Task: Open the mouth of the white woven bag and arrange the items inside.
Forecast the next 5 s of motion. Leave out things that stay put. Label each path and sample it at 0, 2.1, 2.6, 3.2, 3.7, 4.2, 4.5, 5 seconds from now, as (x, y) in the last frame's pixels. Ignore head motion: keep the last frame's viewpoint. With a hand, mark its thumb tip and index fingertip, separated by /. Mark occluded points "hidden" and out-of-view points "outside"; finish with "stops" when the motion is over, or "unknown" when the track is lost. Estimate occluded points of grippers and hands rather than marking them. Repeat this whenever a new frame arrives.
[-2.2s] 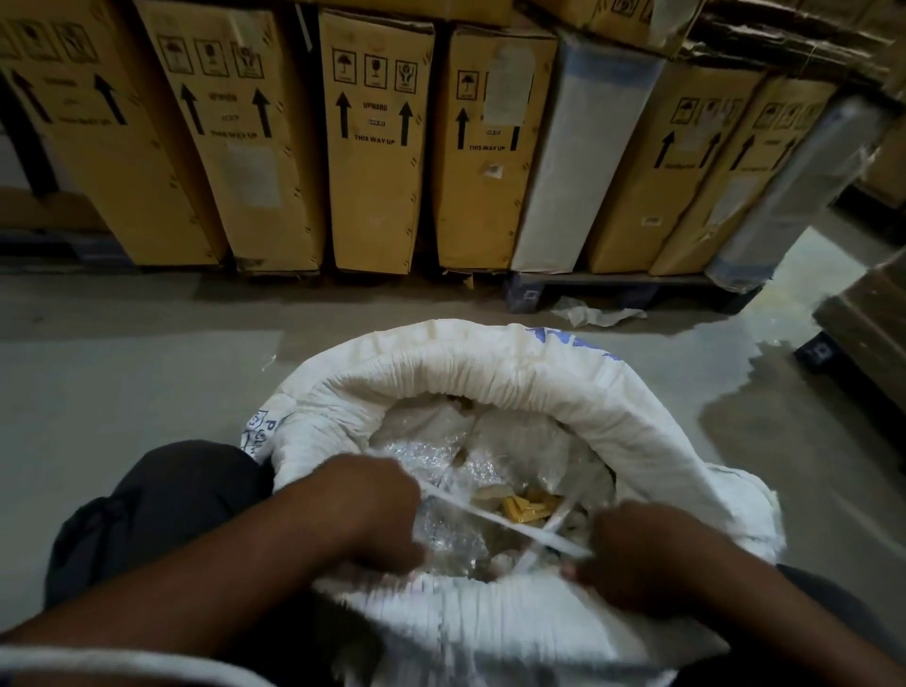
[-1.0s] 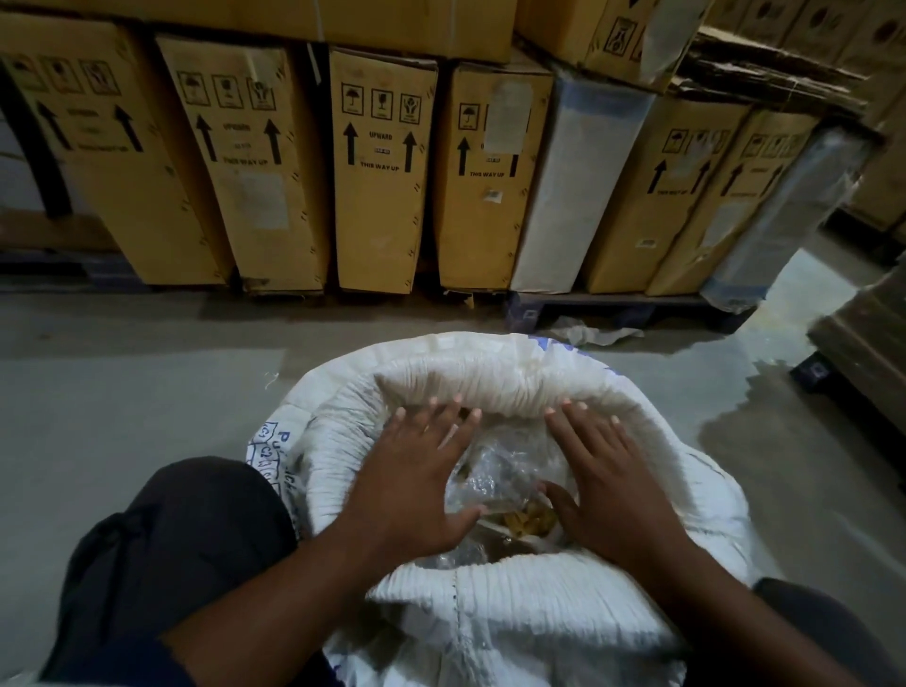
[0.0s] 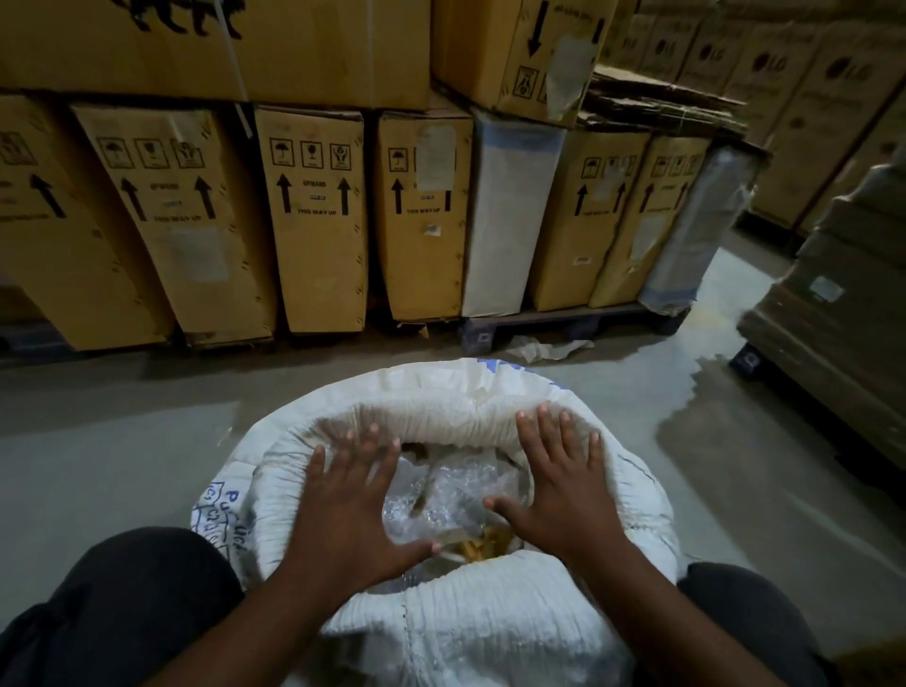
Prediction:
white woven sack: (446, 527) (450, 484) (444, 536) (441, 530) (445, 520) (441, 500) (439, 500) (430, 492)
right hand: (488, 495)/(528, 409) (518, 483)/(530, 391) outside/(453, 618) (463, 532)/(465, 503) (436, 473)/(428, 422) (474, 412)/(502, 351) (463, 435)/(479, 366) (476, 434)/(489, 369)

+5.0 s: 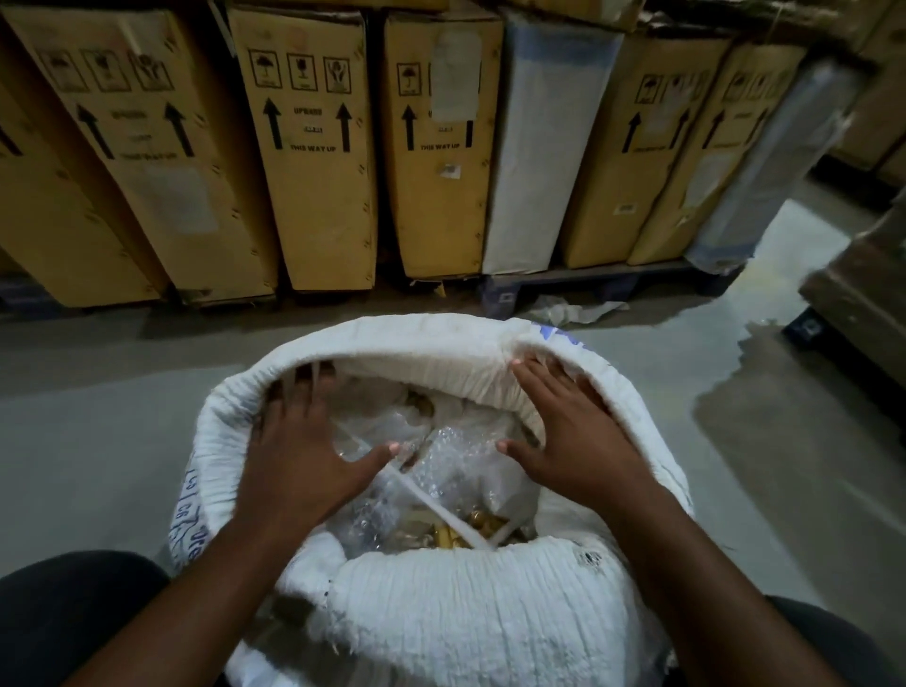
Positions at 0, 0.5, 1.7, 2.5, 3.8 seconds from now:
white woven sack: (439, 510) (428, 501) (449, 473) (442, 464) (444, 457)
left hand: (396, 443)/(321, 355) (367, 414)/(286, 352) (441, 570)/(426, 412) (403, 407)/(358, 323) (412, 427)/(384, 343)
right hand: (497, 436)/(517, 353) (527, 410)/(568, 330) (450, 567)/(440, 409) (481, 423)/(509, 350) (481, 449)/(532, 345)

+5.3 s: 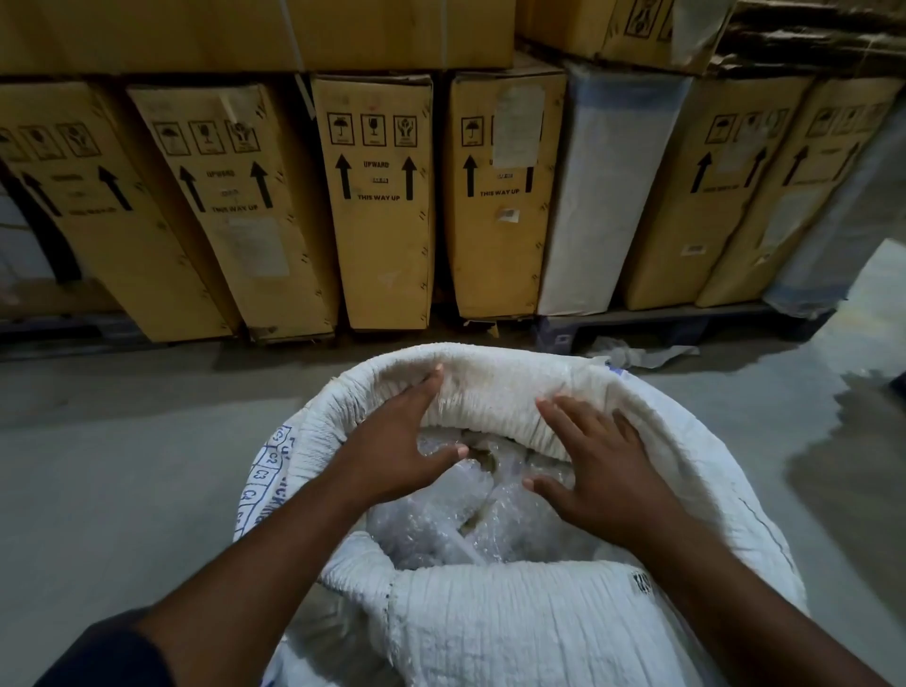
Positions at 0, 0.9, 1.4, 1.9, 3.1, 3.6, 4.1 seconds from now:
white woven sack: (512, 527) (504, 545) (507, 559) (516, 564) (479, 524) (490, 548) (504, 577)
left hand: (470, 446)/(442, 364) (489, 511)/(459, 406) outside/(387, 594) (446, 655)/(457, 559) unknown
right hand: (527, 474)/(541, 394) (517, 554)/(544, 425) outside/(596, 529) (575, 640)/(548, 526) (608, 504)/(633, 397) unknown

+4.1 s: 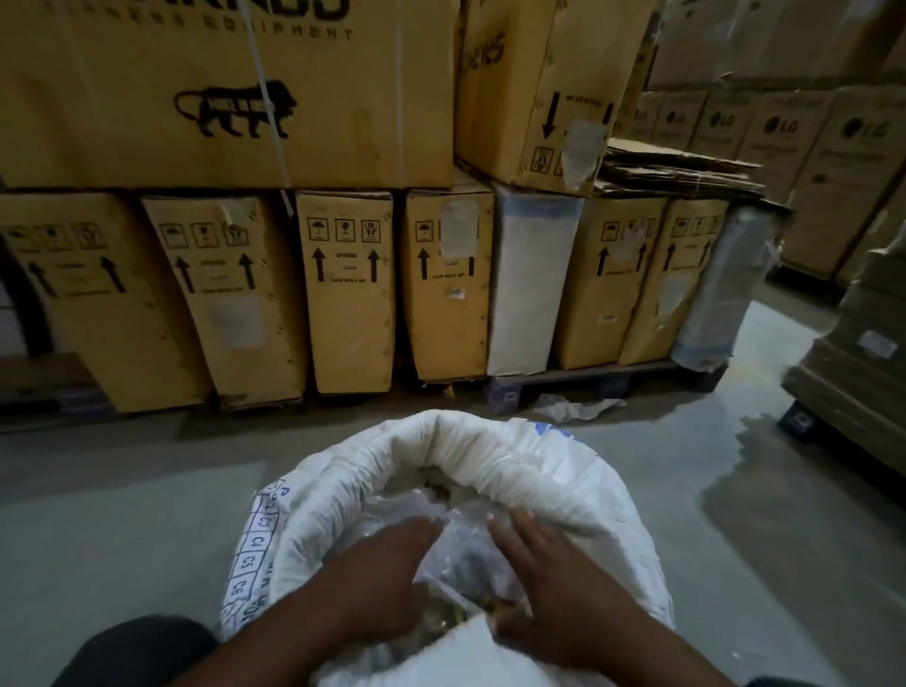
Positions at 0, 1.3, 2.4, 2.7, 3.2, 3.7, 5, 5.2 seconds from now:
white woven sack: (450, 559) (447, 537) (458, 618) (452, 621) (453, 627) (451, 631) (438, 603) (439, 595)
left hand: (431, 574)/(447, 503) (388, 470)/(362, 381) (427, 529)/(387, 448) (424, 538)/(373, 449) (445, 644)/(397, 501) (451, 596)/(397, 471) (403, 538)/(394, 541) (427, 544)/(403, 482)
right hand: (493, 617)/(492, 510) (503, 481)/(534, 403) (504, 572)/(516, 486) (490, 564)/(526, 464) (508, 661)/(538, 521) (506, 595)/(543, 489) (512, 513)/(510, 507) (499, 524)/(514, 476)

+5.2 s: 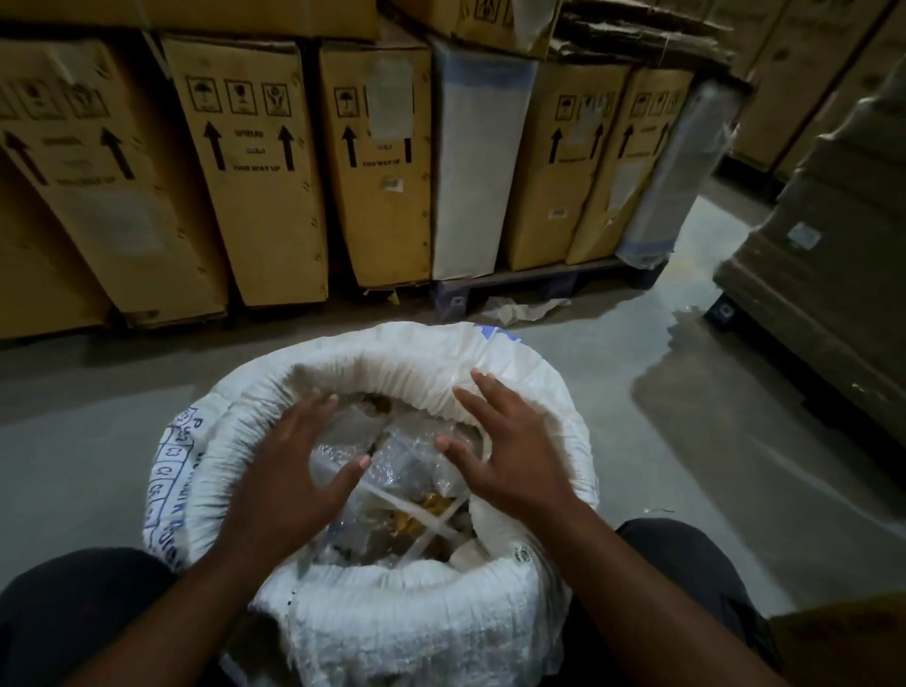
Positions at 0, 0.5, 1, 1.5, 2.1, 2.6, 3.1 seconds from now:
white woven sack: (379, 507) (384, 501) (378, 484) (386, 441) (385, 460) (375, 484) (384, 530)
left hand: (364, 460)/(335, 399) (373, 459)/(318, 372) (375, 463)/(320, 372) (389, 466)/(343, 375) (375, 428)/(337, 347) (365, 571)/(313, 487) (341, 522)/(289, 421)
right hand: (440, 435)/(456, 384) (424, 442)/(446, 368) (413, 435)/(438, 360) (413, 436)/(428, 368) (422, 404)/(445, 348) (457, 561)/(466, 429) (429, 515)/(463, 411)

